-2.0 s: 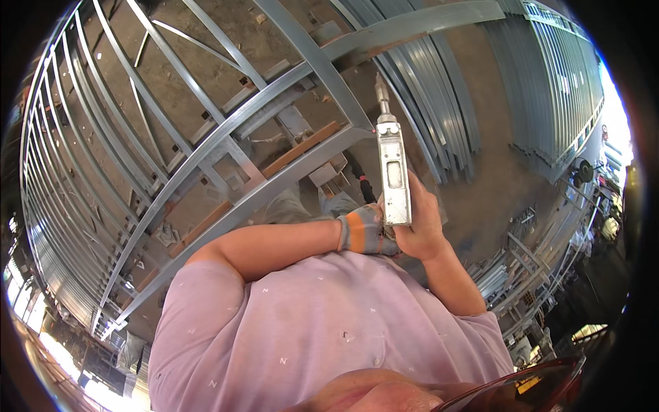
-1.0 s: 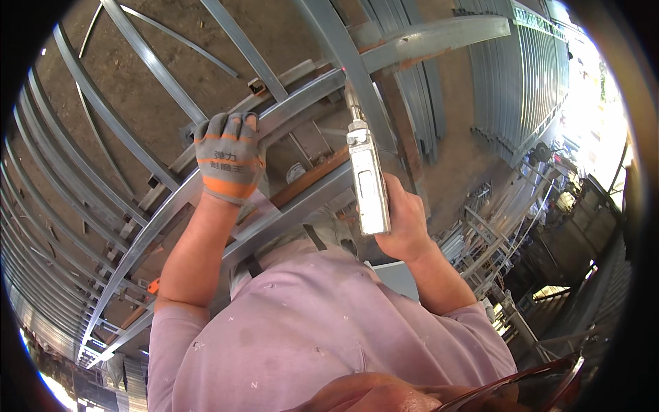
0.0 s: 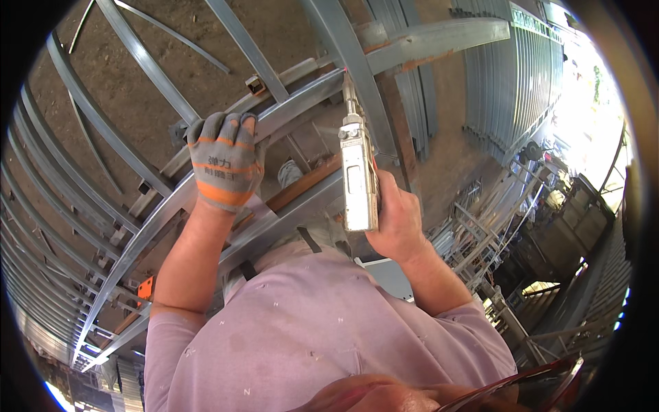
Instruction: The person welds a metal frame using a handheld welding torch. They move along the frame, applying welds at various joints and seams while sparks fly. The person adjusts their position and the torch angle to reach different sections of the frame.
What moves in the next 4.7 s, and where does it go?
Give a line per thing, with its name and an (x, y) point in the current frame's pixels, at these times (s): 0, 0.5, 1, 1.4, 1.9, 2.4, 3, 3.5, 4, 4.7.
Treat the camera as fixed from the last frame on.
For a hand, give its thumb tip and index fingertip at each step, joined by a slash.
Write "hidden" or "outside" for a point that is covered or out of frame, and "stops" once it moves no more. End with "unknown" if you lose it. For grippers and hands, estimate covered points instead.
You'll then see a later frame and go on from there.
silver handheld welding torch with red hose: (357, 172) (356, 173) (355, 175) (354, 176) (354, 179) (356, 183) (356, 186) (363, 196) (417, 211) (431, 195)
left hand: (255, 144)/(255, 117) (254, 146)/(254, 118) (252, 144)/(254, 116) (253, 145)/(254, 116) (252, 145)/(253, 116) (251, 147)/(254, 116) (254, 144)/(253, 117) (253, 138)/(249, 119) (349, 62)/(370, 43) (377, 47)/(370, 43)
right hand: (351, 206)/(370, 174) (350, 207)/(372, 182) (352, 206)/(372, 184) (353, 209)/(374, 188) (354, 212)/(375, 191) (354, 214)/(375, 192) (352, 219)/(374, 195) (359, 228)/(378, 195) (403, 234)/(416, 213) (422, 218)/(426, 191)

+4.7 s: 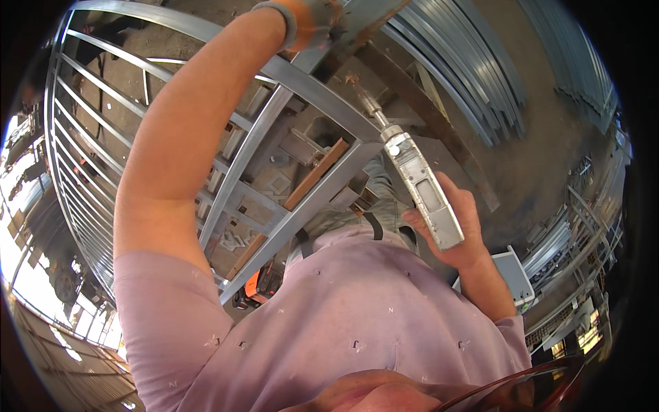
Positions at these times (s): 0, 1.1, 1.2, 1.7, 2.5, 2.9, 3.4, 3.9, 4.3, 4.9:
silver handheld welding torch with red hose: (419, 183) (359, 154) (358, 152) (357, 152) (355, 155) (359, 158) (363, 162) (369, 166) (370, 169) (384, 166)
left hand: (320, 40)/(318, 38) (327, 40)/(333, 39) (331, 40)/(337, 38) (334, 40)/(342, 39) (329, 41)/(337, 39) (328, 41)/(335, 40) (337, 37)/(344, 36) (328, 38)/(334, 36) (322, 39)/(327, 38) (315, 40)/(319, 39)
right hand: (403, 214)/(413, 178) (353, 174)/(365, 153) (353, 171)/(365, 152) (353, 176)/(371, 149) (350, 177)/(372, 152) (356, 179)/(376, 154) (362, 182)/(382, 160) (366, 186)/(388, 164) (369, 186)/(389, 165) (379, 183)/(396, 167)

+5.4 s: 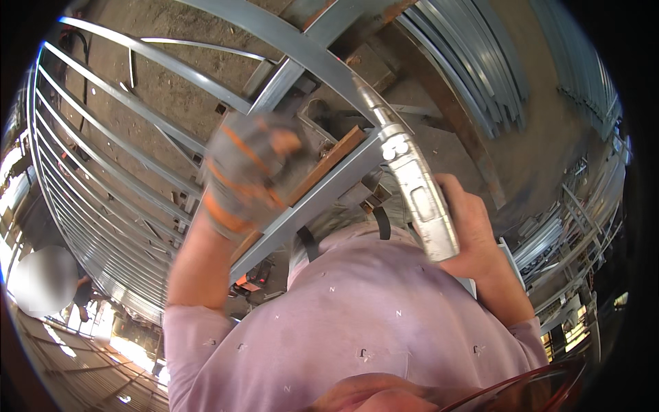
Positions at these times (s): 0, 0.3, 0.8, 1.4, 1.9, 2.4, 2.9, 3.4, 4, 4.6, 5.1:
silver handheld welding torch with red hose: (416, 187) (369, 197) (361, 191) (350, 185) (349, 187) (353, 187) (362, 187) (356, 187) (358, 186) (357, 186) (449, 229)
left hand: (306, 159)/(296, 140) (338, 235)/(331, 228) (337, 239)/(331, 235) (333, 241)/(331, 237) (333, 241)/(331, 236) (334, 239)/(331, 234) (332, 239)/(332, 235) (335, 238)/(332, 234) (335, 239)/(333, 233) (334, 237)/(332, 232) (343, 240)/(342, 223)
right hand: (416, 232)/(426, 181) (371, 223)/(387, 184) (355, 212)/(374, 177) (348, 207)/(369, 178) (346, 207)/(370, 181) (345, 212)/(374, 183) (357, 203)/(381, 177) (357, 201)/(378, 175) (356, 202)/(379, 178) (355, 202)/(378, 177) (412, 250)/(420, 219)

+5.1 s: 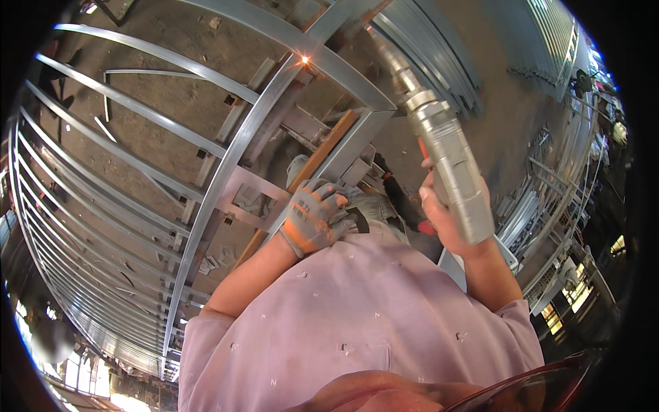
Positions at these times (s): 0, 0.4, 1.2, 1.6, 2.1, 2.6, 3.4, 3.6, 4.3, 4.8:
silver handheld welding torch with red hose: (449, 165) (567, 132) (429, 95) (406, 86) (401, 84) (393, 86) (397, 83) (402, 83) stops
left hand: (349, 222)/(346, 203) (413, 227)/(416, 191) (428, 356)/(426, 308) (325, 157)/(329, 117) (304, 7)/outside (295, 6)/(291, 0) (302, 7)/(298, 10) (305, 9)/(301, 12) (320, 13)/(311, 11) (314, 9)/(307, 10)
right hand: (424, 193)/(423, 164) (527, 160)/(523, 116) (424, 105)/(411, 102) (397, 100)/(384, 99) (393, 96)/(380, 98) (382, 102)/(372, 102) (386, 99)/(384, 106) (388, 99)/(397, 107) stops

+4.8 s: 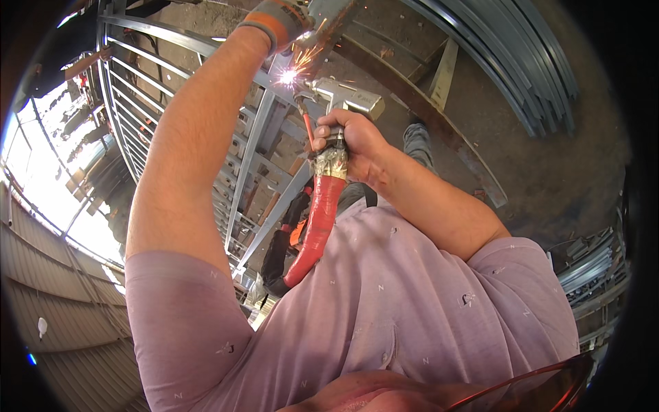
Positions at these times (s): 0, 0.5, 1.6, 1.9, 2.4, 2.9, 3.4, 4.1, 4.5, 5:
silver handheld welding torch with red hose: (344, 100) (343, 100) (344, 99) (342, 99) (352, 99) (353, 103) (331, 113) (339, 74) (337, 67) (331, 68)
left hand: (288, 30)/(288, 29) (286, 34)/(286, 31) (296, 27)/(293, 26) (294, 25)/(291, 26) (273, 26)/(281, 20) (284, 244)/(296, 236) (272, 288)/(258, 270) (273, 293)/(250, 258) (257, 296)/(234, 258) (249, 309)/(223, 264)
right hand: (320, 119)/(321, 125) (319, 121)/(320, 126) (318, 126)/(319, 129) (317, 126)/(318, 130) (326, 126)/(321, 123) (327, 124)/(326, 125) (323, 103)/(318, 113) (338, 67)/(315, 83) (338, 65)/(320, 89) (333, 68)/(320, 92)

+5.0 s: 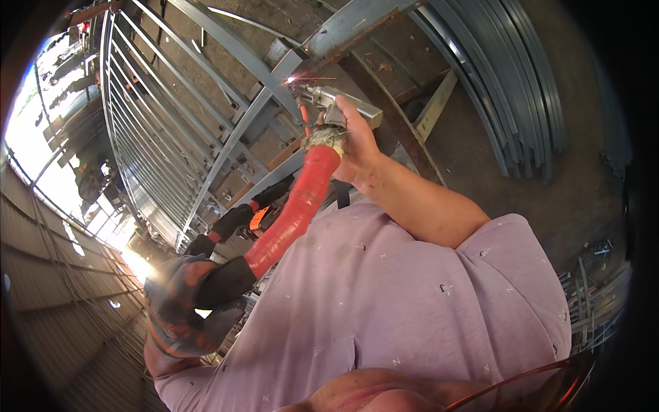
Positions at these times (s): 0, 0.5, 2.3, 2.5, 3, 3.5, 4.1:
silver handheld welding torch with red hose: (342, 107) (339, 109) (337, 119) (335, 125) (355, 143) (423, 154) (450, 185)
left hand: (235, 309)/(218, 271) (228, 311)/(208, 275) (222, 328)/(203, 303) (227, 326)/(215, 308) (259, 315)/(251, 299) (319, 241)/(322, 229) (301, 222)/(307, 204)
right hand: (339, 93)/(321, 116) (336, 97)/(319, 119) (327, 109)/(314, 129) (323, 118)/(309, 137) (332, 157)/(324, 162) (393, 175)/(393, 152) (419, 209)/(424, 167)

